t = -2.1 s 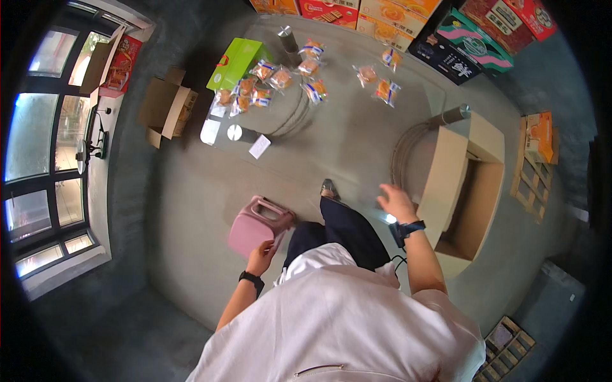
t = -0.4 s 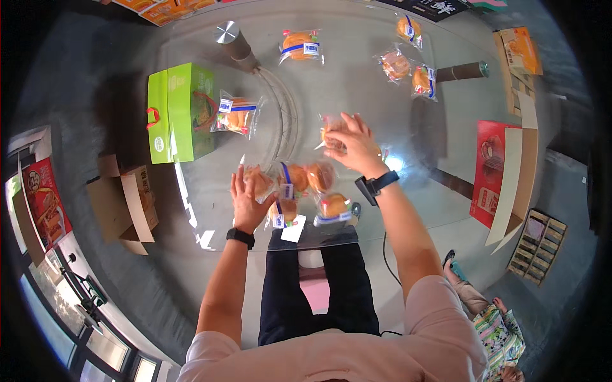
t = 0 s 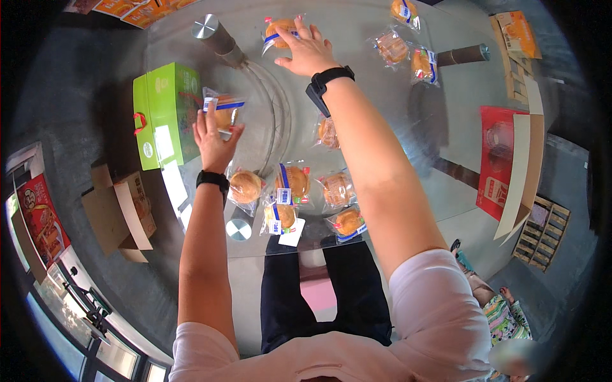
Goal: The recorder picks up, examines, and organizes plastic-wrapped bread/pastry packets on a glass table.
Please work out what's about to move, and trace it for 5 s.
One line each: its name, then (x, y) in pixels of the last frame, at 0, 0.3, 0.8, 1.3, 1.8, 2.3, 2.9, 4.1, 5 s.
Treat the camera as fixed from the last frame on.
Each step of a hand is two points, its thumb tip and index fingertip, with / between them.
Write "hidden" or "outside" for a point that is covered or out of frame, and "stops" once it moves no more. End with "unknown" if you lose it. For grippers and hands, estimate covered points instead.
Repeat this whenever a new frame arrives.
open red cardboard box: (510, 167) (510, 167) (508, 160) (489, 155) (466, 161) stops
wrapped bun with blue stripe: (223, 113) (261, 122) stops
left hand: (237, 128)/(208, 105) (259, 160)/(244, 134) (230, 237)/(221, 224) (254, 244)/(248, 232) (255, 252)/(248, 240) (261, 177)/(259, 163) (305, 250)/(307, 241) (309, 245)/(310, 235) (305, 294)/(312, 283)
right hand: (279, 61)/(280, 30) (318, 112)/(317, 91) (514, 186)/(529, 188) (494, 180)/(499, 178) (420, 232)/(427, 219) (362, 219)/(369, 197) (340, 230)/(370, 199) (305, 256)/(302, 247) (342, 256)/(346, 243)

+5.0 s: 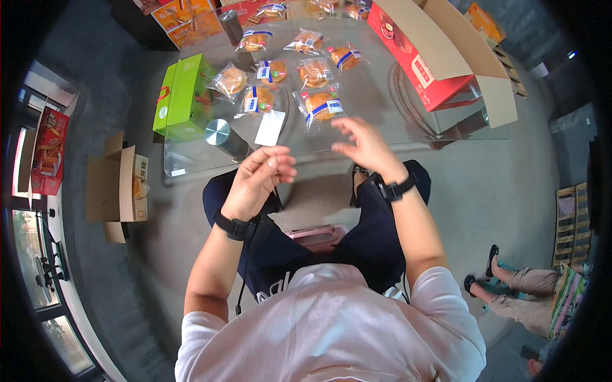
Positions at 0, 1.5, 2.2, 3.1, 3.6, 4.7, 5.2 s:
wrapped bun with blue stripe: (321, 105) (304, 75) (302, 90) (329, 132) (326, 145) (350, 151) (342, 152)
left hand: (274, 162)/(288, 152) (301, 73)/(296, 63) (286, 77)/(292, 74) (325, 138)/(312, 112) (315, 138)/(318, 130) (342, 141)/(336, 122) (329, 138)/(324, 126)
right hand: (335, 150)/(336, 125) (310, 77)/(310, 61) (313, 71)/(310, 70) (357, 97)/(352, 99) (353, 151)/(333, 124) (370, 147)/(370, 119) (363, 127)/(359, 124)

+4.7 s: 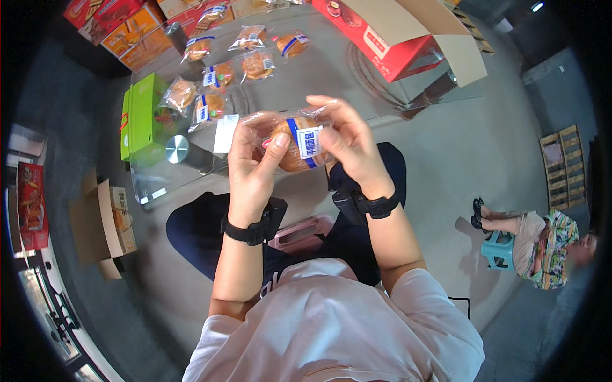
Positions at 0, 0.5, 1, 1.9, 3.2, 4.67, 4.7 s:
wrapped bun with blue stripe: (296, 143) (289, 147) (290, 153) (299, 136) (297, 128) (289, 127) (289, 127)
left hand: (286, 136)/(276, 116) (272, 135)/(266, 124) (267, 134)/(269, 131) (262, 137)/(274, 129) (262, 137)/(260, 123) (276, 150)/(261, 123) (277, 150)/(261, 123)
right hand: (316, 135)/(313, 104) (307, 115)/(302, 112) (304, 125)/(302, 119) (327, 104)/(324, 108) (333, 104)/(332, 105) (307, 136)/(310, 95) (306, 135)/(310, 94)

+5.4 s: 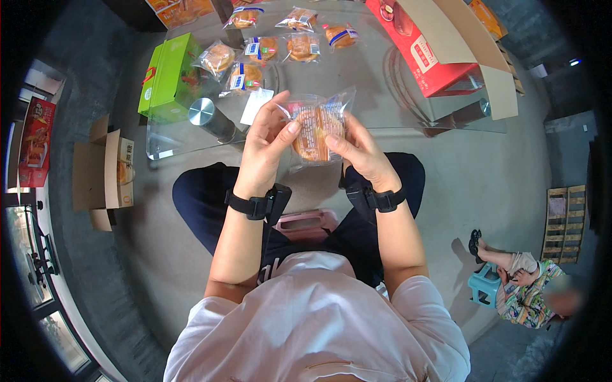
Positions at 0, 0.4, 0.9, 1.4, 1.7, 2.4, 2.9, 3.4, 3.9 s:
wrapped bun with blue stripe: (317, 130) (317, 131) (320, 120) (340, 129) (332, 134) (312, 118) (314, 118) (321, 120) (338, 118)
left hand: (298, 125)/(289, 98) (293, 120)/(290, 107) (293, 119)/(284, 110) (309, 127)/(307, 108) (324, 132)/(320, 114) (292, 121)/(286, 102) (293, 123)/(284, 101) (285, 119)/(293, 103) (291, 119)/(297, 100)
right hand: (328, 136)/(323, 111) (348, 119)/(324, 114) (352, 123)/(342, 108) (352, 128)/(353, 105) (359, 127)/(354, 108) (365, 125)/(367, 112) (361, 127)/(354, 125) (370, 127)/(362, 127) (388, 121)/(382, 118)

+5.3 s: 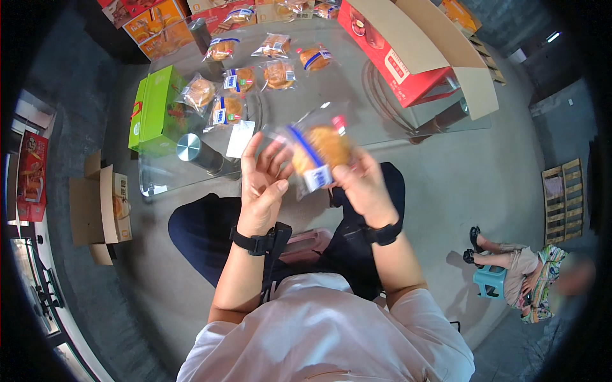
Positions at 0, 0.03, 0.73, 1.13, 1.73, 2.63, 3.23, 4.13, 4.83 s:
wrapped bun with blue stripe: (320, 152) (329, 143) hidden hidden hidden hidden hidden hidden hidden
wrapped bun with blue stripe: (228, 110) (228, 110) (228, 110) (229, 109) (197, 118) (227, 145) (235, 146) (233, 148) (245, 144)
small white paper card: (240, 138) (240, 138) (240, 138) (240, 138) (240, 138) (350, 108) (370, 108) (473, 10) hidden
left hand: (285, 184)/(259, 135) (283, 183)/(257, 137) (237, 151)/(229, 133) (239, 136)/(225, 104) (199, 126)/(192, 118) (213, 160)/(230, 140) (220, 160)/(236, 141) (216, 161)/(235, 143) (226, 158)/(243, 136)
right hand: (337, 165)/(331, 137) (345, 157)/(338, 130) (341, 131)/(332, 127) (311, 168)/(304, 163) (246, 180)/(242, 158) (340, 123)/(344, 108) (360, 123)/(370, 109) (487, 27)/(486, 15) (375, 67)/(377, 45)

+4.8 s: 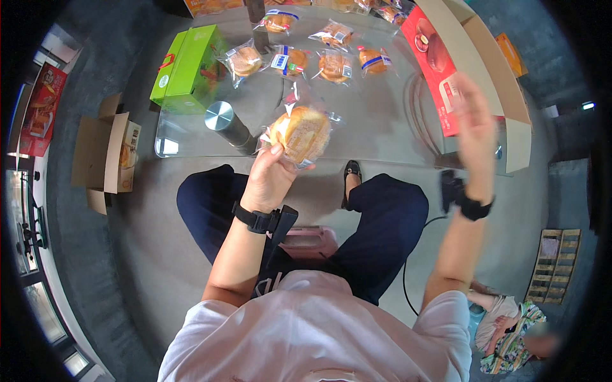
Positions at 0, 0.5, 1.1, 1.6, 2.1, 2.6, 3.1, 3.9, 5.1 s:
wrapped bun with blue stripe: (300, 134) (327, 142) (337, 151) (341, 173) (327, 165) (334, 175) (338, 177) (355, 153) (340, 158)
left hand: (273, 141)/(293, 120) (303, 142)/(295, 117) (297, 130)/(299, 133) (318, 186)/(331, 144) (310, 148)/(306, 142) (306, 139)/(312, 143) (297, 138)/(315, 144) (323, 170)/(329, 172) (314, 166)/(322, 175)
right hand: (451, 99)/(457, 77) (345, 137)/(350, 134) (372, 143)/(368, 149) (357, 151)/(347, 153) (368, 152)/(361, 131) (367, 145)/(359, 143) (379, 144)/(367, 146) (402, 145)/(392, 144) (366, 184)/(385, 155)

